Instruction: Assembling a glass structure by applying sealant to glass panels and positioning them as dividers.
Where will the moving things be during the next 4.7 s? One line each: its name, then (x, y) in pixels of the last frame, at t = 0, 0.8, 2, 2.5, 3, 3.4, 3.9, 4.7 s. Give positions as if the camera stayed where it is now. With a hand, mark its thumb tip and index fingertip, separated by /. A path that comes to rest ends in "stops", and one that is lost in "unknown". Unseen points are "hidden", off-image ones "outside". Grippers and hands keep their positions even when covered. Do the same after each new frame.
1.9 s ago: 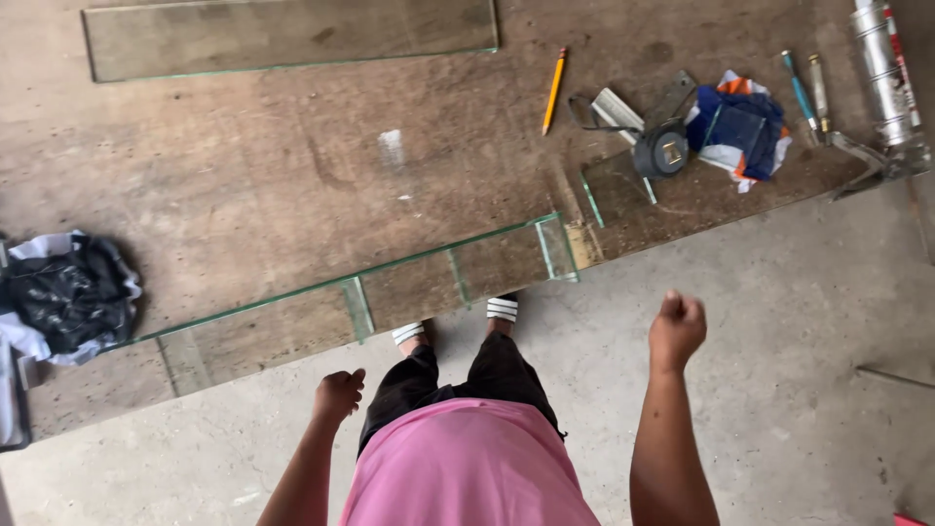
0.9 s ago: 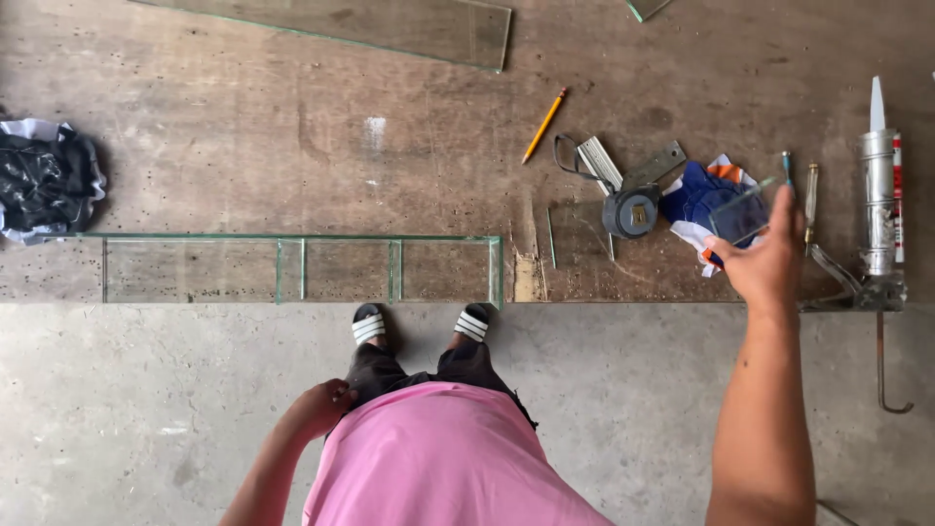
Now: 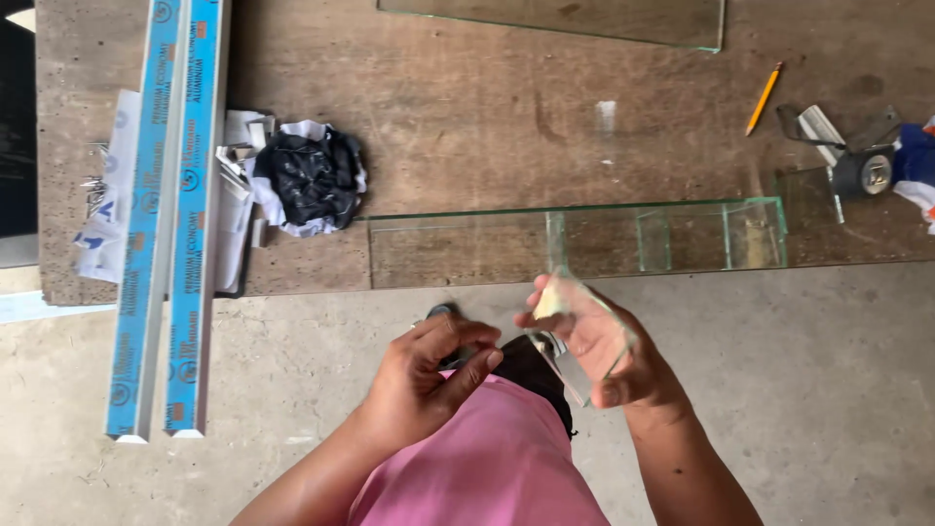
small square glass pane: (589, 339) (438, 298) (463, 258) (462, 255) (461, 255) (460, 258) (463, 269) (883, 325)
left hand: (496, 357)/(498, 335) (434, 305)/(439, 282) (463, 277)/(462, 250) (459, 277)/(456, 244) (459, 276)/(456, 242) (459, 275)/(455, 241) (459, 284)/(459, 251) (868, 341)/(888, 301)
right hand: (606, 399)/(547, 283) (448, 309)/(441, 295) (464, 276)/(463, 244) (465, 274)/(465, 241) (464, 275)/(465, 241) (464, 274)/(465, 241) (462, 283)/(459, 250) (910, 353)/(928, 341)

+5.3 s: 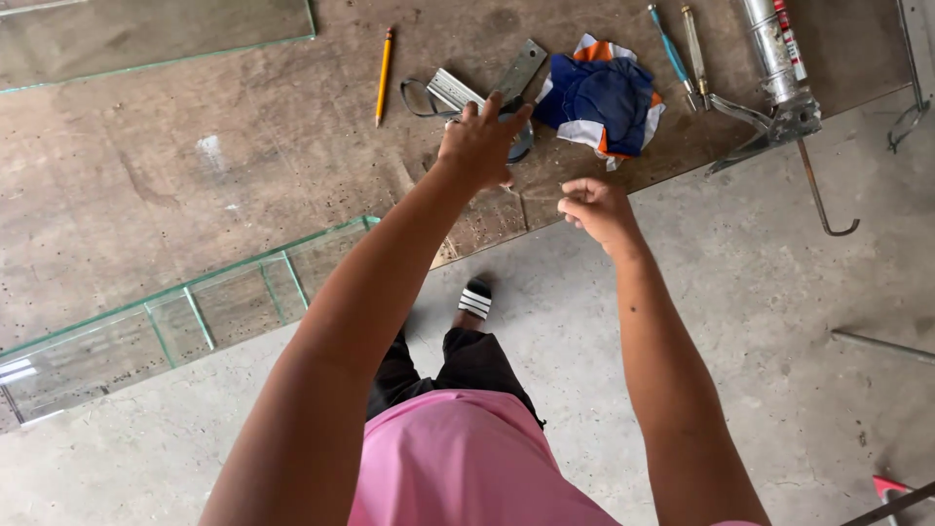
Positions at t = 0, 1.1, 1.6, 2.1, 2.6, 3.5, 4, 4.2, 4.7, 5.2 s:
small square glass pane: (546, 196) (567, 206) stops
round grey tape measure: (511, 137) (548, 192) (554, 192) (555, 195) (552, 184) stops
metal caulking gun with sealant tube: (777, 56) (777, 66) (840, 112) (681, 387) (615, 402) (613, 392) (615, 393) (615, 392) (615, 396) (615, 400)
left hand: (509, 186)/(527, 110) (531, 220)/(578, 163) (532, 218)/(587, 181) (537, 230)/(593, 176) (551, 229)/(578, 218) (562, 223)/(579, 214) (560, 220)/(578, 216) (562, 220)/(578, 216) (560, 221)/(576, 222) (555, 226)/(571, 226)
right hand: (562, 203)/(564, 188) (718, 139)/(730, 152) (771, 204)/(797, 177) (586, 499)/(628, 463) (511, 484)/(552, 456) (510, 470)/(549, 442) (511, 472)/(549, 445) stops

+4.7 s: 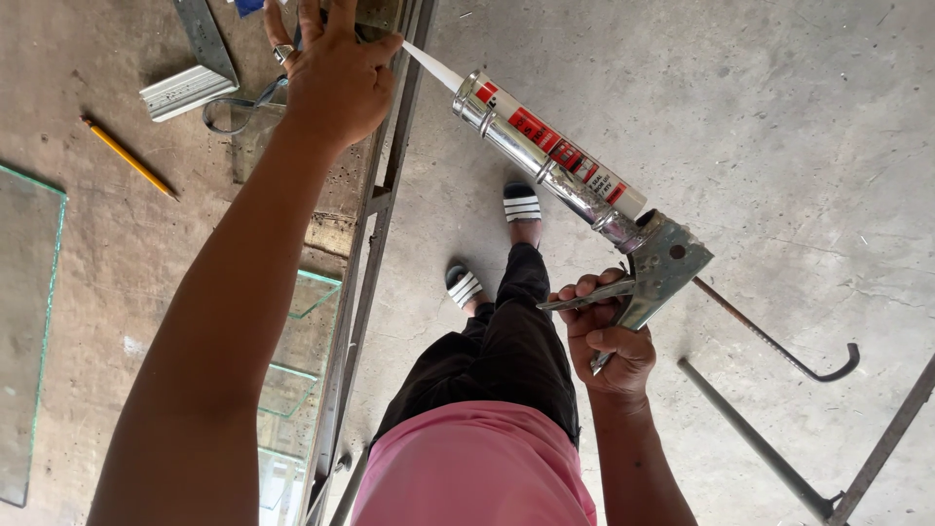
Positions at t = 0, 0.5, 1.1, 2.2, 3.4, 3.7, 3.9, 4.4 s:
metal caulking gun with sealant tube: (570, 174) (569, 179) (565, 195) (556, 227) (597, 158) (596, 162) (591, 167) (584, 175)
left hand: (381, 64)/(403, 42) (380, 75)/(401, 53) (375, 92)/(400, 73) (373, 132)/(391, 114) (355, 37)/(386, 20) (375, 49)/(396, 27) (373, 59)/(399, 36) (375, 58)/(400, 36)
right hand: (593, 341)/(605, 282) (596, 345)/(608, 285) (595, 358)/(603, 300) (593, 386)/(598, 328) (640, 308)/(638, 249) (642, 305)/(639, 250) (644, 309)/(640, 259) (637, 314)/(635, 261)

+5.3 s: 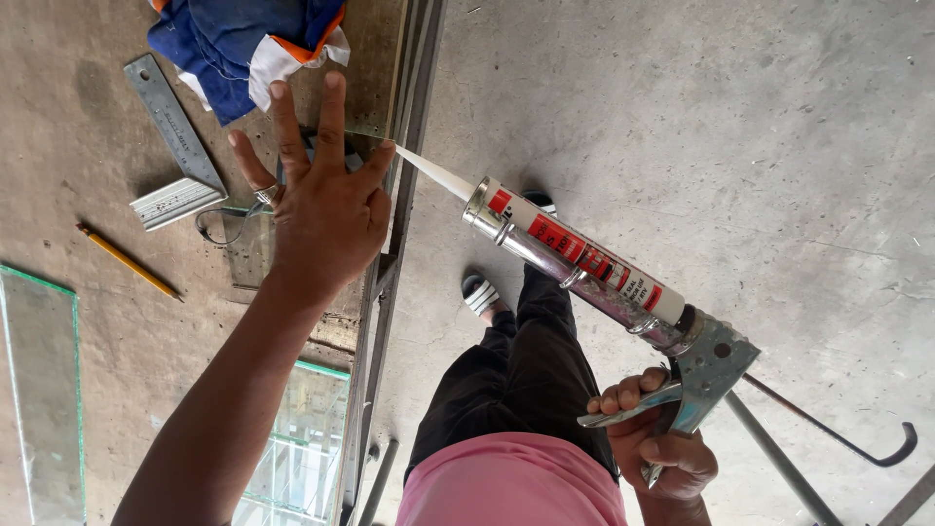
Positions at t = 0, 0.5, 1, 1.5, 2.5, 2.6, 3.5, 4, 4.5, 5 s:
round grey tape measure: (324, 155) (324, 155) (329, 166) (333, 179) (223, 148) (223, 148) (223, 148) (250, 179) (324, 195) (324, 184)
metal caulking gun with sealant tube: (598, 281) (599, 269) (628, 229) (685, 221) (703, 220) (697, 223) (704, 230) (711, 254) (653, 304) (609, 306)
left hand: (377, 182)/(397, 150) (383, 163)/(403, 144) (369, 113)/(376, 99) (347, 232)/(348, 115) (401, 202)/(346, 149) (399, 194)/(337, 151) (406, 197)/(308, 140) (295, 204)/(211, 112) (364, 221)/(315, 128) (386, 223)/(397, 169)
right hand: (651, 448)/(651, 388) (648, 440)/(648, 376) (660, 416)/(667, 342) (715, 447)/(732, 360) (740, 442)/(749, 356) (735, 444)/(743, 358) (741, 447)/(751, 364) (747, 469)/(754, 386) (695, 486)/(698, 412) (645, 474)/(651, 410)

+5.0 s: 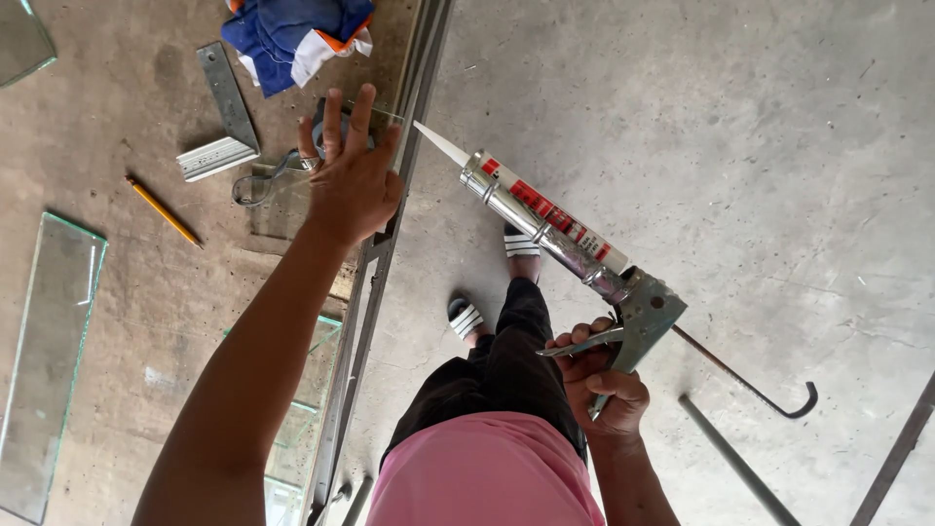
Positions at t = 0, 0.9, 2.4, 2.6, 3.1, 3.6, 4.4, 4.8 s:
metal caulking gun with sealant tube: (562, 241) (550, 239) (547, 241) (547, 241) (547, 239) (547, 235) (545, 253) (542, 263)
left hand: (386, 176)/(398, 134) (386, 162)/(400, 129) (383, 157)/(403, 129) (382, 159)/(402, 130) (384, 155)/(403, 130) (387, 150)/(407, 126) (382, 169)/(402, 144) (381, 179)/(397, 157)
right hand: (594, 383)/(598, 329) (582, 383)/(585, 326) (579, 386)/(581, 333) (579, 389)/(579, 334) (577, 387)/(579, 333) (578, 384)/(579, 332) (579, 399)/(580, 347) (578, 407)/(578, 355)

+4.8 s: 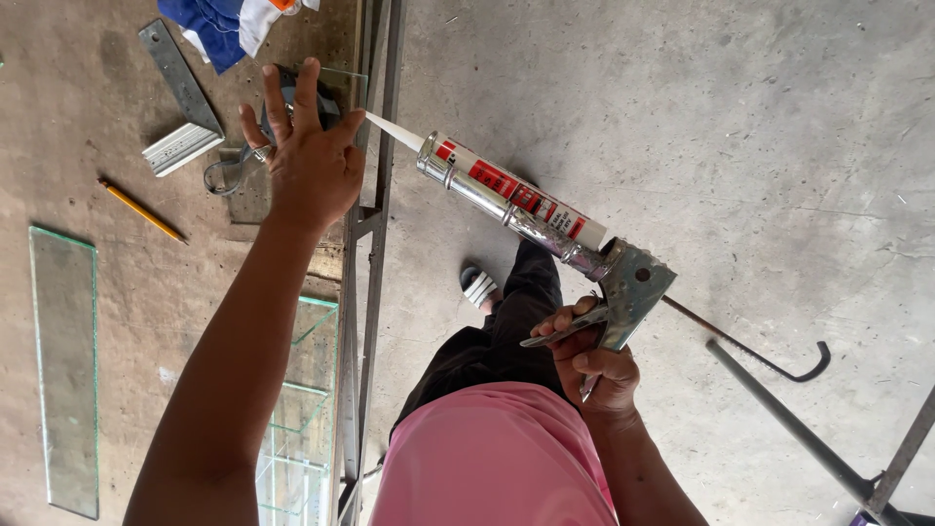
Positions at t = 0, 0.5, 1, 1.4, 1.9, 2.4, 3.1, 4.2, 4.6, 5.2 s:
round grey tape measure: (301, 105) (301, 105) (301, 105) (301, 105) (301, 105) (301, 105) (301, 105) (172, 83) stops
metal caulking gun with sealant tube: (530, 216) (525, 230) (522, 243) (543, 276) (517, 104) (495, 66) (462, 111) hidden hidden hidden
left hand: (350, 147)/(364, 120) (350, 164)/(365, 137) (352, 180)/(364, 153) (313, 222)/(340, 187) (355, 208)/(327, 169) (358, 219)/(335, 204) (363, 199)/(342, 193) (269, 69)/(180, 37) (359, 100)/(280, 58) (339, 94)/(267, 83)
right hand: (583, 366)/(578, 311) (580, 379)/(576, 324) (575, 394)/(572, 340) (597, 429)/(588, 349) (560, 151)/(548, 130) (542, 88)/(527, 77) (500, 121)/(488, 112) (483, 109)/(470, 94) (418, 64)/(378, 72) outside/(337, 28)

